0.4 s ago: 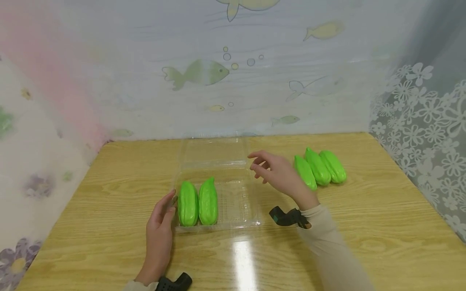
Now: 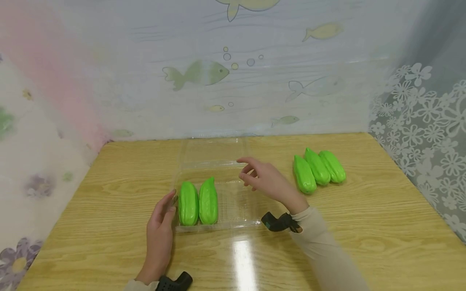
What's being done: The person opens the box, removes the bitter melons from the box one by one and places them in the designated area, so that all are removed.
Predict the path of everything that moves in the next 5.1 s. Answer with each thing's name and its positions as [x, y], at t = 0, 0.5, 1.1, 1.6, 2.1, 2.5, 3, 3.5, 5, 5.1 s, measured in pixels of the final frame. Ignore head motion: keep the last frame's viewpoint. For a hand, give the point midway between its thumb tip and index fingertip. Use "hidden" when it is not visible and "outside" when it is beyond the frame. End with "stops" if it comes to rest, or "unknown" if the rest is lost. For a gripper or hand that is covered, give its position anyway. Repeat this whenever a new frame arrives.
right hand: [235, 169] [222, 177] [210, 190] [208, 194] [203, 200] [202, 202] [203, 202] [203, 203] [213, 200] [212, 199]

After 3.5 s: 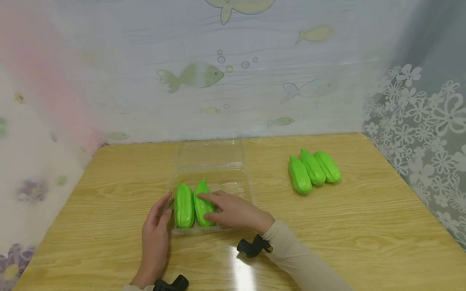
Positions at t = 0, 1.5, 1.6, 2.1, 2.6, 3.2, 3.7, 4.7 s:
green bitter melon: [204, 205] [211, 201] [211, 201] [210, 193] [213, 190] [229, 176] [240, 167] [255, 153]
right hand: [198, 205] [208, 202] [207, 201] [205, 194] [208, 189] [224, 175] [235, 165] [250, 150]

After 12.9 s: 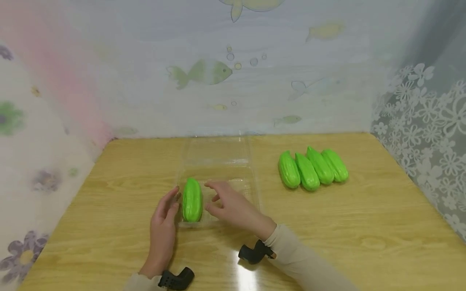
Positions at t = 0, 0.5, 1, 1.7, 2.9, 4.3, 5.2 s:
green bitter melon: [192, 200] [192, 200] [191, 201] [189, 201] [195, 195] [213, 193] [241, 165]
left hand: [175, 195] [175, 195] [175, 195] [176, 195] [175, 194] [177, 206] [178, 200]
right hand: [203, 194] [199, 195] [194, 194] [185, 197] [184, 196] [199, 192] [227, 164]

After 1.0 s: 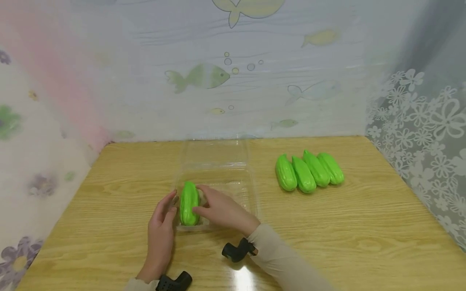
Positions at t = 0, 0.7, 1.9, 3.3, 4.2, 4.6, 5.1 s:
green bitter melon: [189, 204] [187, 203] [193, 197] [212, 195] [240, 167] [244, 165] [259, 160]
left hand: [173, 198] [174, 198] [173, 197] [175, 209] [176, 203] stops
right hand: [192, 197] [182, 200] [182, 199] [197, 195] [225, 166] [230, 163] [243, 157]

